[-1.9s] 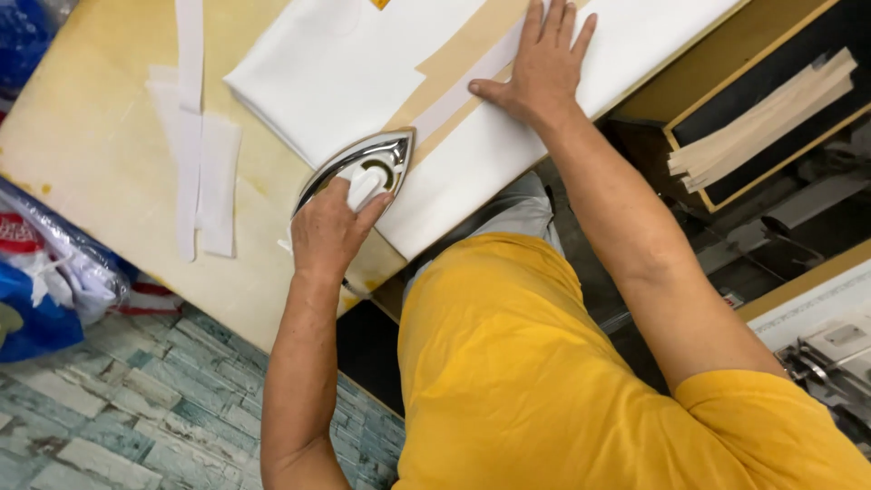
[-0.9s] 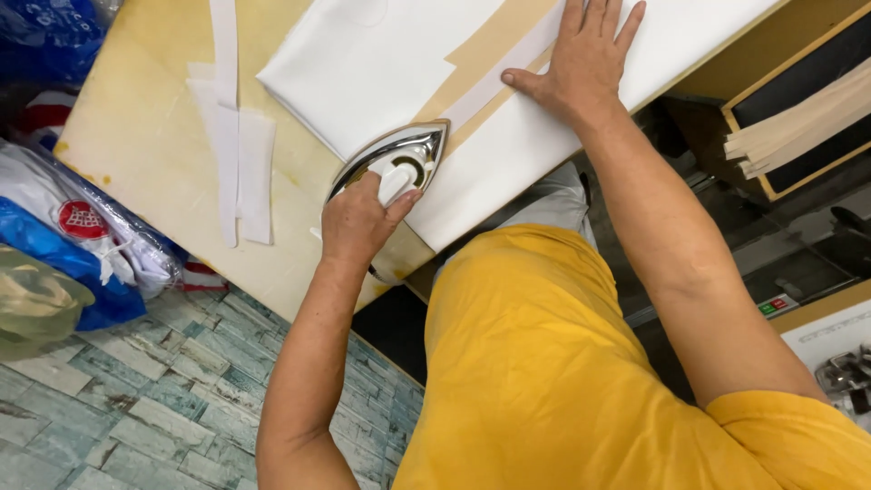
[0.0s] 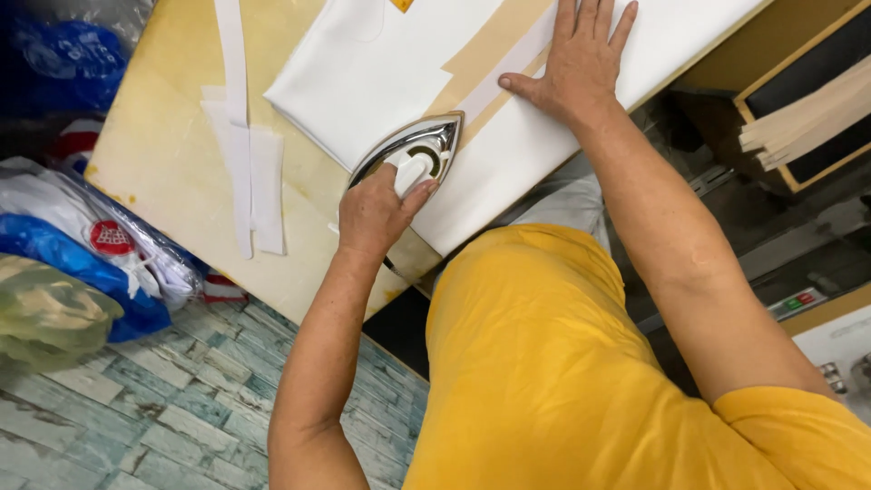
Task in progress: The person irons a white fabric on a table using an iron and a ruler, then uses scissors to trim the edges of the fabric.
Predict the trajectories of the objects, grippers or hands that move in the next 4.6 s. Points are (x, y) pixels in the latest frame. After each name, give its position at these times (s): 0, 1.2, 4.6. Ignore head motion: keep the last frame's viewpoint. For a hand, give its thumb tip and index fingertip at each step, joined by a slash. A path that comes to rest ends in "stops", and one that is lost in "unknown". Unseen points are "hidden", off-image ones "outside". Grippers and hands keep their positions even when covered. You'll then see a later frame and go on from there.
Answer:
chrome and white clothes iron: (406, 163) (407, 163) (394, 176)
left hand: (432, 184)/(390, 190) (425, 187)/(386, 194) (421, 200)/(380, 198)
right hand: (503, 77)/outside (533, 37)/outside (532, 41)/(574, 16)

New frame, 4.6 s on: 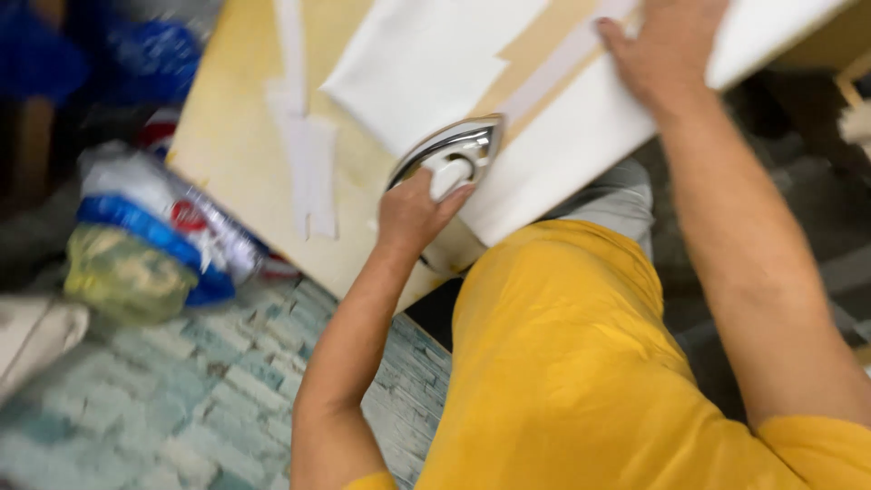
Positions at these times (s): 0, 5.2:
chrome and white clothes iron: (444, 166) (481, 119)
left hand: (470, 191)/(429, 187) (512, 143)/(461, 149)

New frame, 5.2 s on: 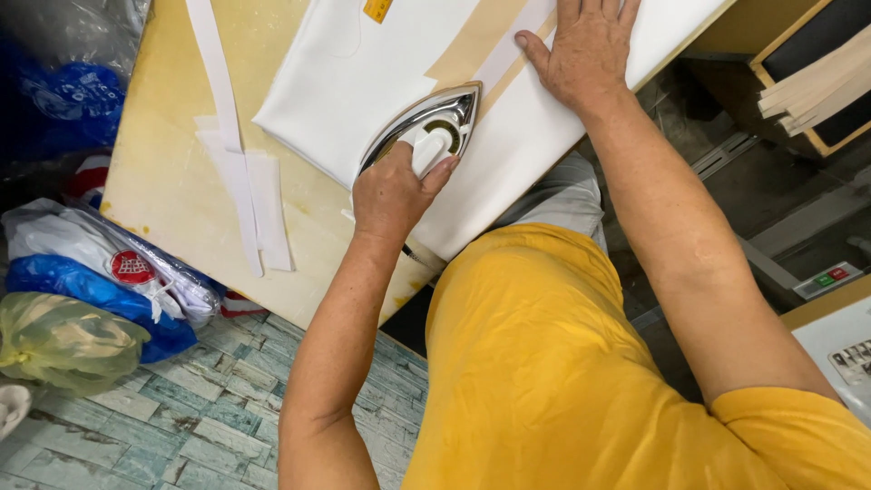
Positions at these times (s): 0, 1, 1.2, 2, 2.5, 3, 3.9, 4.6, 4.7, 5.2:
chrome and white clothes iron: (419, 142) (432, 126) (432, 123) (438, 118) (443, 115) (443, 116) (444, 121) (439, 123) stops
left hand: (453, 161)/(405, 172) (465, 145)/(414, 157) (464, 145)/(414, 157) (471, 139)/(420, 149) (475, 136)/(423, 148) (472, 136)/(422, 149) (471, 139)/(422, 152) (471, 140)/(421, 152) (471, 142)/(421, 152) (471, 148)/(423, 161)

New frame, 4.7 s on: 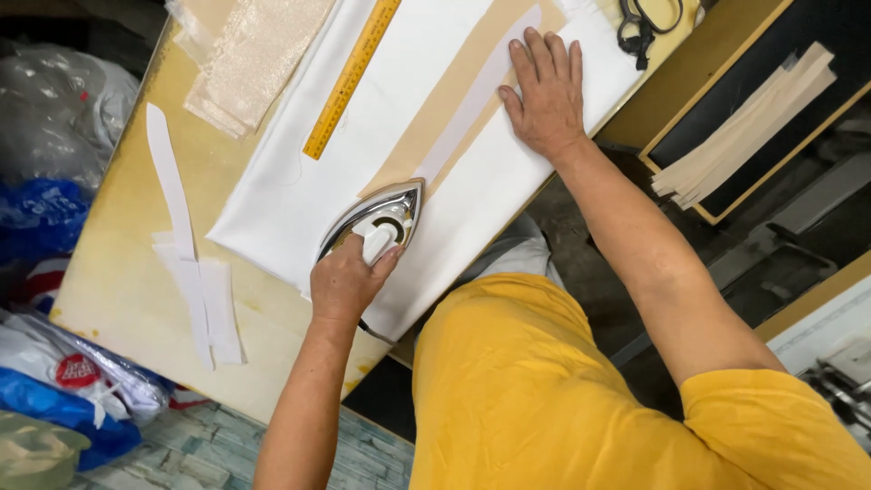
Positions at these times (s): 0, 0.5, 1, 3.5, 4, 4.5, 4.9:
chrome and white clothes iron: (370, 235) (369, 239) (372, 236) (383, 214) (388, 207) (391, 202) (392, 199)
left hand: (399, 249)/(357, 259) (400, 252)/(360, 265) (404, 254)/(362, 264) (413, 233)/(370, 243) (418, 227)/(373, 238) (423, 222)/(379, 233) (425, 218)/(379, 232)

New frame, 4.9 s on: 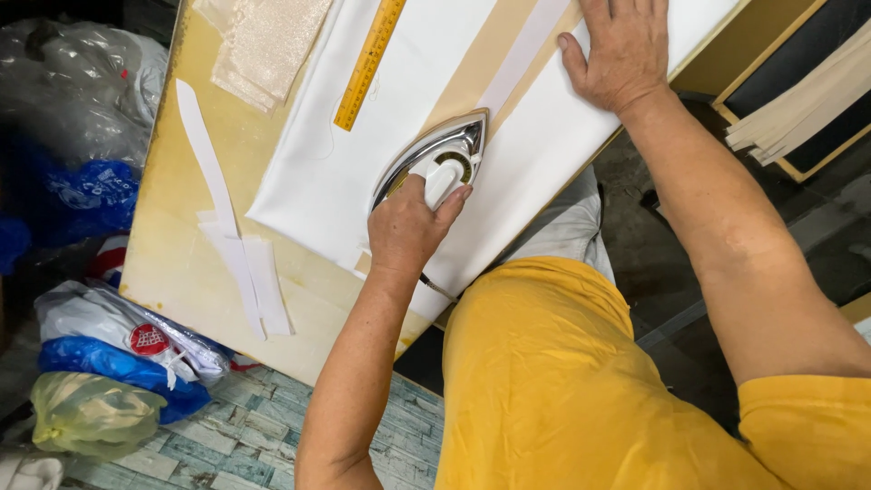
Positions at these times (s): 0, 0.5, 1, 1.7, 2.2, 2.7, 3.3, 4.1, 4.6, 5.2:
chrome and white clothes iron: (430, 170) (431, 170) (426, 185) (426, 185) (426, 185) (426, 185) (426, 185) (426, 185) (435, 172) (451, 144)
tan fabric piece with white interfacing strip: (486, 86) (486, 86) (486, 86) (485, 79) (486, 78) (486, 80) (474, 67) (504, 50) stops
left hand: (467, 191)/(418, 208) (469, 190)/(421, 202) (489, 172)/(433, 155) (571, 99)/(533, 56) (576, 105)/(538, 60) (577, 98)/(538, 60) (575, 105)/(536, 58) (551, 172)/(519, 146) (461, 190)/(427, 211) (477, 156)/(440, 178)
right hand: (561, 35)/outside (563, 27)/outside outside outside outside/(546, 5) outside/(548, 9) outside (569, 16)/outside (578, 11)/(567, 1) (579, 13)/outside

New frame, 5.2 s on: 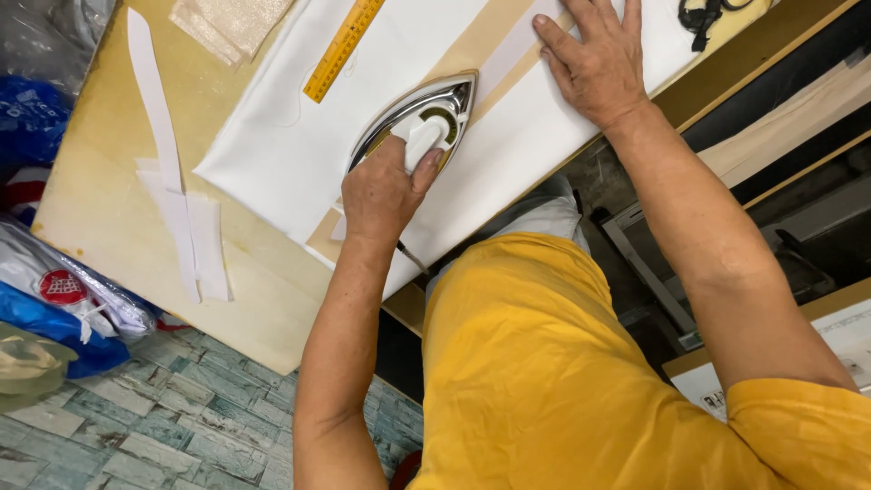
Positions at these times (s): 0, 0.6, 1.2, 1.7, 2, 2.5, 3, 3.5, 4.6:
chrome and white clothes iron: (412, 136) (416, 131) (418, 122) (421, 121) (421, 124) (422, 120) (425, 116) (431, 111) (429, 103)
left hand: (435, 154)/(396, 169) (436, 149)/(397, 162) (439, 145)/(400, 158) (443, 144)/(403, 159) (445, 144)/(405, 158) (448, 141)/(407, 156) (450, 136)/(408, 149) (456, 130)/(413, 145) (466, 121)/(417, 136)
right hand: (550, 36)/(540, 20) (550, 42)/(552, 5) (573, 1)/outside outside (513, 46)/outside (518, 85)/(531, 31) (530, 72)/(534, 24) (548, 53)/(553, 5) (547, 52)/outside

